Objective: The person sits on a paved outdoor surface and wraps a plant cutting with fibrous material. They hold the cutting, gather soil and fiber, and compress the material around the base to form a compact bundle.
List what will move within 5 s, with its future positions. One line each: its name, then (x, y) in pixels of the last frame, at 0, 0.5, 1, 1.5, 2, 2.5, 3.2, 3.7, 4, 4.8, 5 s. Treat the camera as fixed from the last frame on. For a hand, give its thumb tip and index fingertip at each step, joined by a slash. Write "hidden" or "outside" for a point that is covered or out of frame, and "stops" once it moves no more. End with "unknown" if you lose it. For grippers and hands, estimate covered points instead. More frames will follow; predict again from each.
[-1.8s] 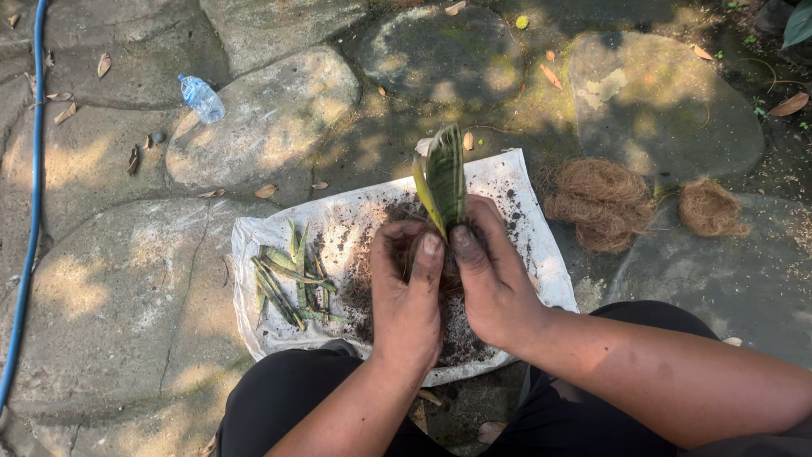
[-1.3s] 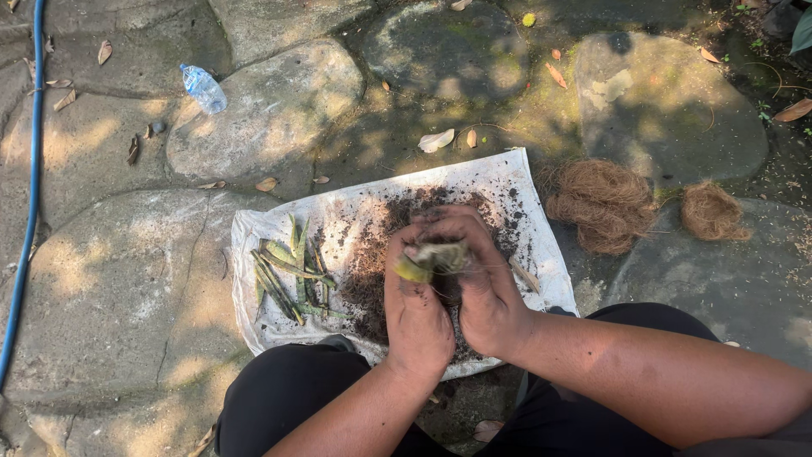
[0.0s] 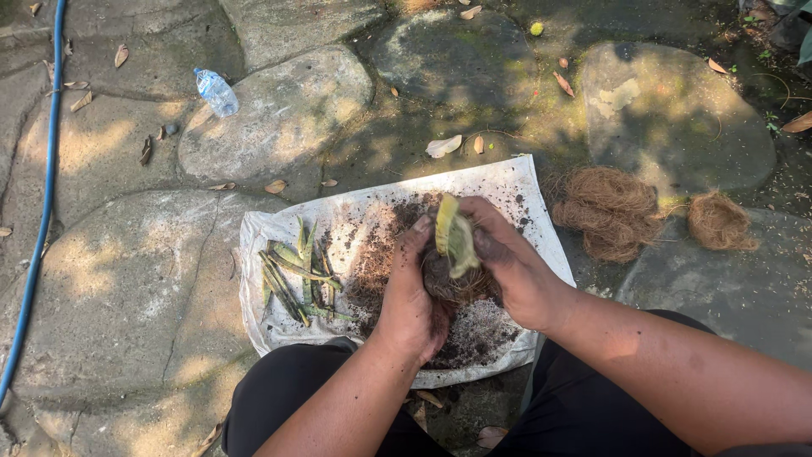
snake plant cutting with fiber-wrapped soil ball: (453, 264) (457, 274) (455, 271) (450, 260) (454, 256) (460, 262) (455, 259) (467, 277) (460, 267) (450, 252) (450, 250)
left hand: (420, 224)/(457, 217) (426, 232)/(462, 233) (418, 232)/(461, 241) (411, 226)/(447, 216) (439, 267)/(445, 240) (415, 240)/(458, 261) (403, 242)/(442, 226) (436, 238)/(471, 228) (412, 230)/(458, 228) (379, 232)/(438, 227) (375, 226)/(446, 216)
right hand: (484, 239)/(442, 217) (464, 253)/(443, 221) (456, 249)/(445, 222) (461, 260)/(440, 207) (453, 288)/(436, 226) (452, 300)/(436, 229) (438, 285)/(441, 217) (466, 242)/(451, 226) (491, 221)/(448, 220) (421, 282)/(428, 221) (437, 300)/(425, 226)

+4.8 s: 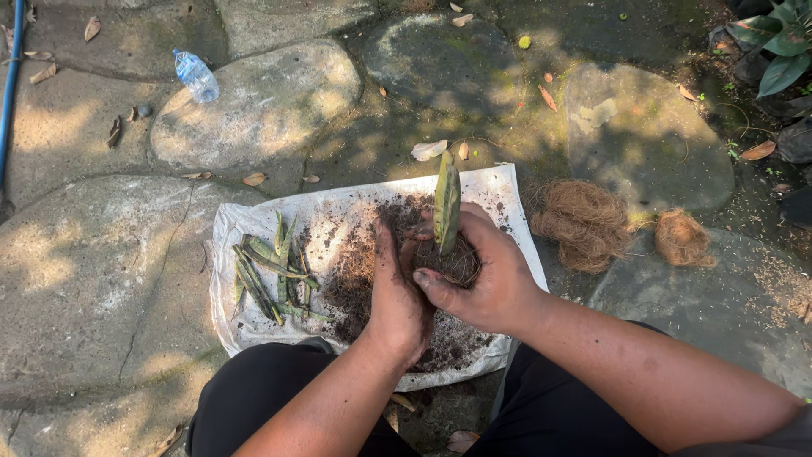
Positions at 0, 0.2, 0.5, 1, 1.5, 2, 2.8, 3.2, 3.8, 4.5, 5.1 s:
snake plant cutting with fiber-wrapped soil ball: (447, 254) (448, 252) (470, 240) (434, 263) (430, 257) (422, 258) (440, 262) (437, 267) (423, 286) (430, 287) (432, 275)
left hand: (376, 230)/(432, 229) (374, 223)/(442, 218) (370, 213)/(443, 224) (348, 243)/(405, 229) (346, 228)/(413, 220) (331, 248)/(397, 230) (326, 249)/(405, 233) (344, 243)/(422, 239) (334, 239)/(416, 227) (390, 248)/(432, 230) (361, 238)/(426, 227)
right hand: (421, 282)/(428, 221) (435, 300)/(425, 226) (440, 248)/(454, 210) (401, 273)/(406, 249) (400, 273)/(402, 233) (388, 271)/(392, 247) (405, 266)/(408, 249) (421, 273)/(418, 238) (422, 270)/(409, 244) (460, 266)/(443, 211) (443, 276)/(428, 212)

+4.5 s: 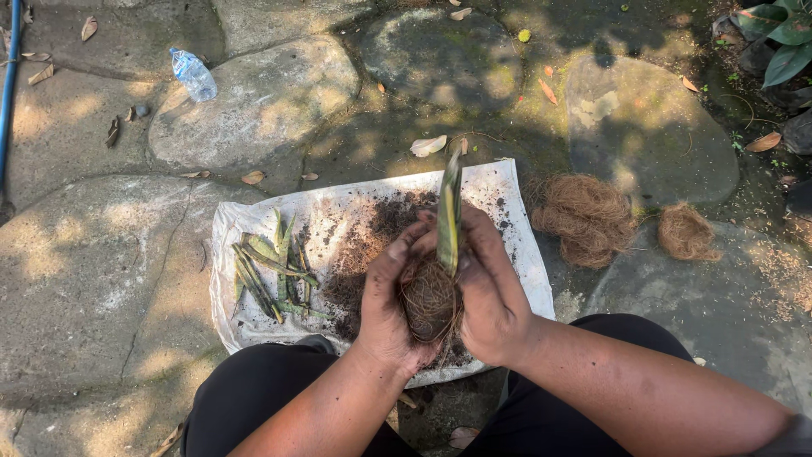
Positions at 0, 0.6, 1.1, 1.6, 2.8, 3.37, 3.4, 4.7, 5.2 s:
snake plant cutting with fiber-wrapped soil ball: (434, 284) (435, 272) (433, 275) (417, 286) (430, 265) (436, 271) (434, 264) (482, 291) (487, 300)
left hand: (393, 245)/(435, 227) (364, 236)/(429, 224) (350, 236)/(429, 232) (353, 238)/(426, 233) (327, 222)/(415, 206) (343, 240)/(414, 223) (344, 236)/(411, 219) (473, 272)/(473, 254) (498, 299)/(495, 284)
right hand: (464, 262)/(445, 207) (446, 272)/(430, 209) (419, 289)/(411, 244) (430, 281)/(415, 214) (425, 271)/(405, 254) (434, 248)/(415, 245) (440, 239)/(416, 233) (584, 217)/(565, 231) (593, 216)/(574, 232)

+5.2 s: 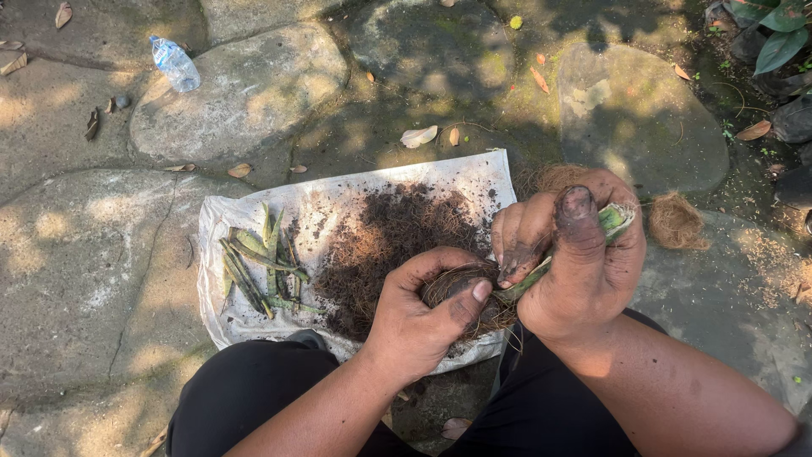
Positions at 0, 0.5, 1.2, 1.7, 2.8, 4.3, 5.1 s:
snake plant cutting with fiber-wrapped soil ball: (475, 292) (477, 287) (469, 296) (469, 297) (472, 297) (461, 269) (427, 248)
left hand: (486, 291)/(483, 276) (506, 344)/(481, 266) (491, 330)/(482, 272) (488, 328)/(484, 275) (490, 361)/(487, 278) (488, 299)/(483, 277) (363, 258)/(368, 194)
right hand: (580, 205)/(561, 222) (592, 194)/(567, 211) (591, 244)/(552, 263) (594, 219)/(553, 246) (547, 222)/(525, 238) (500, 223)/(474, 185) (404, 261)/(404, 230)

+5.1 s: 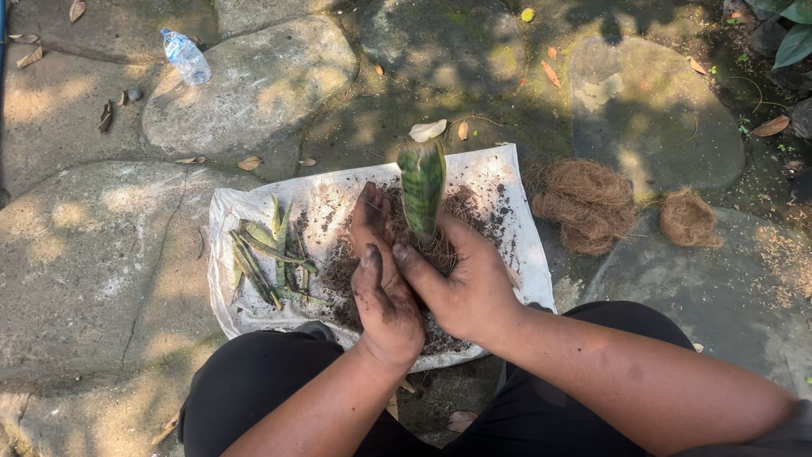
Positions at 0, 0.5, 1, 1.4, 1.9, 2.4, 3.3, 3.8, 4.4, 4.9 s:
snake plant cutting with fiber-wrapped soil ball: (429, 244) (423, 248) (423, 265) (419, 258) (424, 254) (426, 269) (415, 264) (432, 258) (424, 265) (432, 264)
left hand: (364, 253)/(371, 189) (330, 218)/(400, 199) (341, 231)/(407, 216) (341, 227)/(399, 214) (350, 221)/(417, 215) (347, 222)/(429, 208) (325, 214)/(412, 191) (352, 215)/(414, 196) (343, 225)/(406, 210) (347, 235)/(409, 218)
right hand: (406, 257)/(407, 226) (431, 217)/(413, 207) (398, 242)/(403, 257) (407, 227)/(399, 224) (434, 193)/(420, 219) (414, 238)/(402, 250) (399, 237)/(397, 243) (418, 240)/(408, 225) (412, 239)/(407, 223) (431, 217)/(416, 223)

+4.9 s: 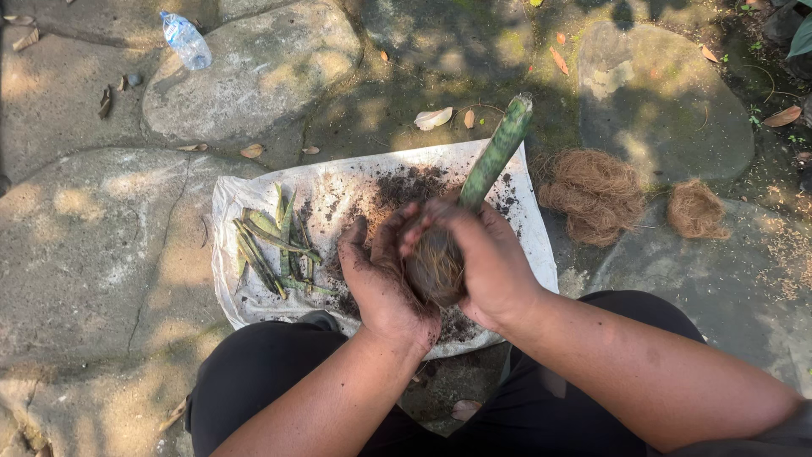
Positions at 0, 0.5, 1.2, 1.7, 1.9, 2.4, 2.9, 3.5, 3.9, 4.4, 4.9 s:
snake plant cutting with fiber-wrapped soil ball: (439, 256) (438, 270) (427, 264) (426, 254) (436, 267) (436, 269) (428, 272) (439, 277) (436, 242) (432, 271) (445, 256)
left hand: (352, 227)/(415, 209) (346, 230)/(425, 209) (333, 230)/(410, 227) (326, 225)/(407, 200) (335, 219)/(425, 195) (329, 226)/(405, 199) (322, 238)/(399, 214) (328, 232)/(407, 222) (321, 226)/(392, 204) (339, 227)/(418, 212) (345, 239)/(414, 207)
right hand: (438, 208)/(423, 214) (426, 243)/(420, 241) (415, 227)/(407, 221) (427, 223)/(407, 218) (439, 235)/(426, 230) (448, 213)/(433, 227) (445, 226)/(427, 228) (451, 219)/(436, 238) (469, 191)/(432, 203) (439, 232)/(428, 224) (465, 195)/(442, 204)

